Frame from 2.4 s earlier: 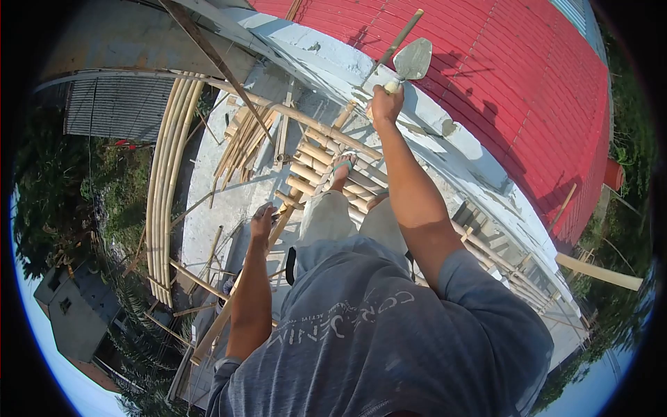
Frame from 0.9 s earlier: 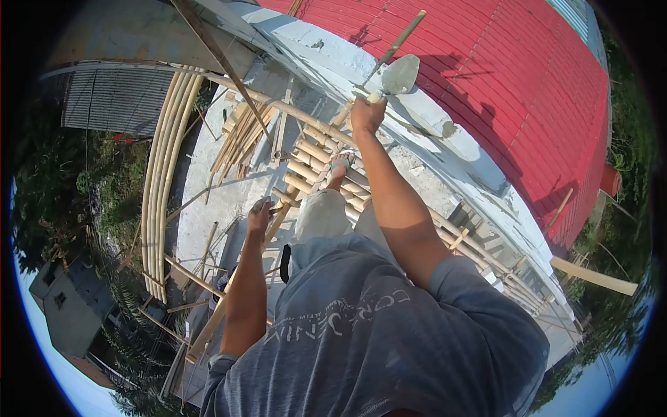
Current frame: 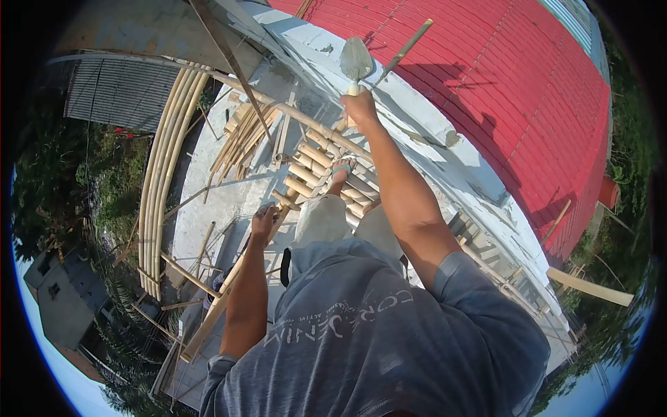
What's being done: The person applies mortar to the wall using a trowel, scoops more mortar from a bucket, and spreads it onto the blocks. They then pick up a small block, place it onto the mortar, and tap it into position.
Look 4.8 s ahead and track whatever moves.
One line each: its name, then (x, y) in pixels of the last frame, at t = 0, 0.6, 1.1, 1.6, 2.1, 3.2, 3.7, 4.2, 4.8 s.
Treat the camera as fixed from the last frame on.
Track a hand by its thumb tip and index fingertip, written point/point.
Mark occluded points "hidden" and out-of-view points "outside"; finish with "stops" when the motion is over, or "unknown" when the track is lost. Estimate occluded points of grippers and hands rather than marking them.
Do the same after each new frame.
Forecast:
metal trowel with pale handle: (355, 63) (347, 62) (349, 65) (387, 60) (412, 70) (260, 138) (441, 225) (353, 266) (374, 285)
left hand: (272, 203)/(275, 201) (274, 200)/(276, 198) (273, 201)/(276, 200) (273, 202)/(275, 200) (275, 201)/(279, 200) (275, 206)/(276, 202) (304, 150)/(305, 151) (398, 125)/(403, 118) (378, 131)/(377, 129)
right hand: (354, 90)/(362, 85) (343, 100)/(350, 93) (347, 97)/(358, 90) (360, 82)/(369, 82) (365, 83)/(373, 82) (303, 152)/(295, 142) (434, 250)/(436, 247) (341, 256)/(339, 257) (362, 280)/(354, 283)

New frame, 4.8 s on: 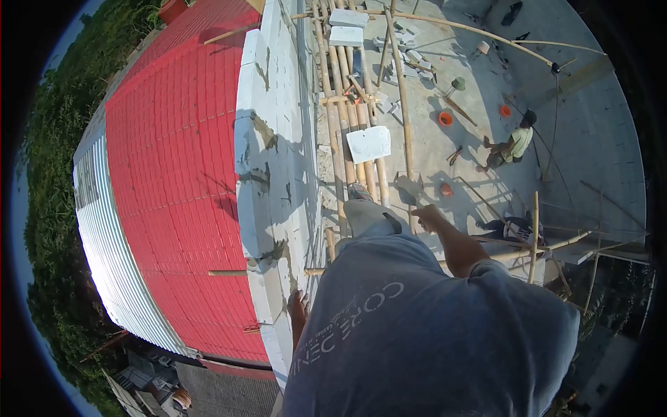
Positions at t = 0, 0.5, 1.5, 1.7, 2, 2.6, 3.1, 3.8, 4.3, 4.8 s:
metal trowel with pale handle: (409, 194) (394, 179) (406, 150) (408, 169) (412, 191) (413, 200) (418, 199) (426, 206) (424, 220) (424, 201)
left hand: (297, 289)/(298, 286) (292, 264)/(292, 262) (297, 230)/(297, 231) (295, 236)/(296, 236) (292, 244)/(292, 244) (291, 249)/(292, 248) (292, 240)/(295, 240) (261, 235)/(249, 233) (258, 242)/(246, 242) (269, 238)/(245, 238)
right hand: (411, 211)/(419, 215) (394, 195)/(402, 199) (403, 161)/(407, 165) (404, 180)/(409, 182) (408, 207)/(415, 210) (410, 217)/(414, 219) (413, 215)/(416, 218) (420, 220)/(422, 227) (420, 234)/(422, 240) (424, 196)/(428, 201)

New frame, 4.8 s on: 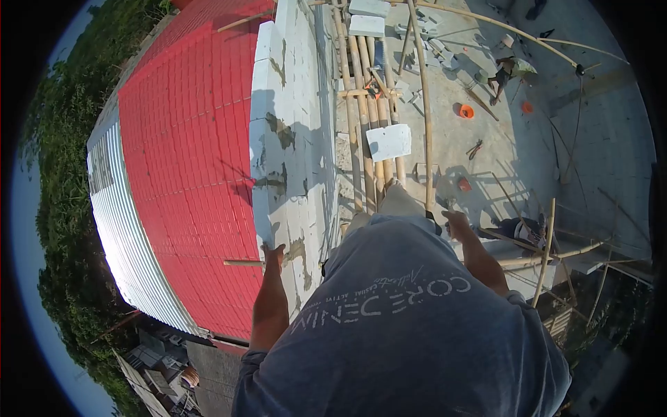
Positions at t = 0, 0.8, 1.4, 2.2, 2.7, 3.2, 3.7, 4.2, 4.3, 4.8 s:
left hand: (285, 241)/(262, 239) (285, 239)/(263, 242) (284, 238)/(265, 238) (301, 236)/(305, 233) (314, 237)/(315, 235) (312, 233)/(313, 231) (312, 213)/(314, 213) (327, 200)/(329, 200) (326, 205)/(327, 206) (322, 215)/(326, 215)
right hand: (442, 208)/(446, 214) (438, 234)/(442, 235) (438, 218)/(440, 221) (436, 217)/(439, 223) (435, 228)/(437, 232) (442, 224)/(444, 229) (443, 227)/(443, 238) (443, 234)/(441, 242) (438, 238)/(442, 244) (446, 225)/(444, 233)

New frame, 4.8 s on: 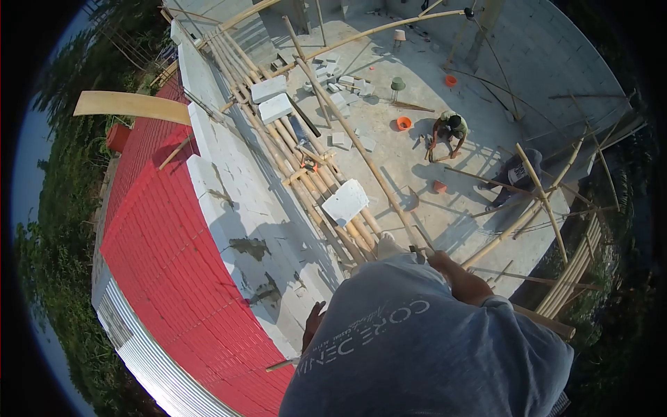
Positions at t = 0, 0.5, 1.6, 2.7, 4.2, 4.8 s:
metal trowel with pale handle: (421, 240) (419, 242) (416, 199) (402, 209) (401, 210) (414, 236)
left hand: (316, 302)/(320, 300) (329, 308)/(331, 303) (312, 286)/(314, 285) (295, 278)/(297, 277) stops
right hand: (424, 250)/(428, 256) (425, 263)/(432, 262) (420, 214)/(425, 215) (404, 223)/(409, 226) (404, 224)/(409, 227) (417, 251)/(420, 249)

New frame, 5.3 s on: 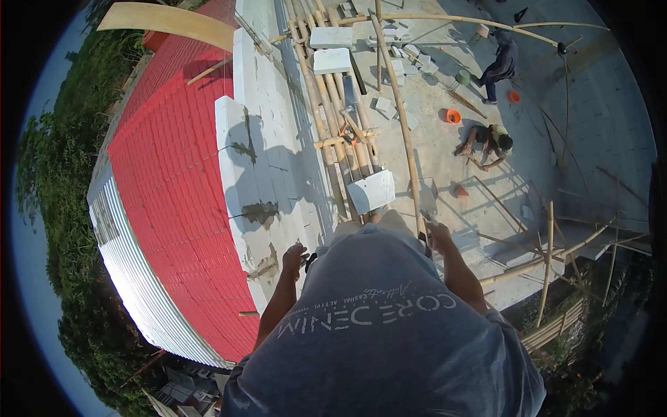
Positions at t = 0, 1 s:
left hand: (300, 243)/(301, 240) (303, 222)/(305, 224)

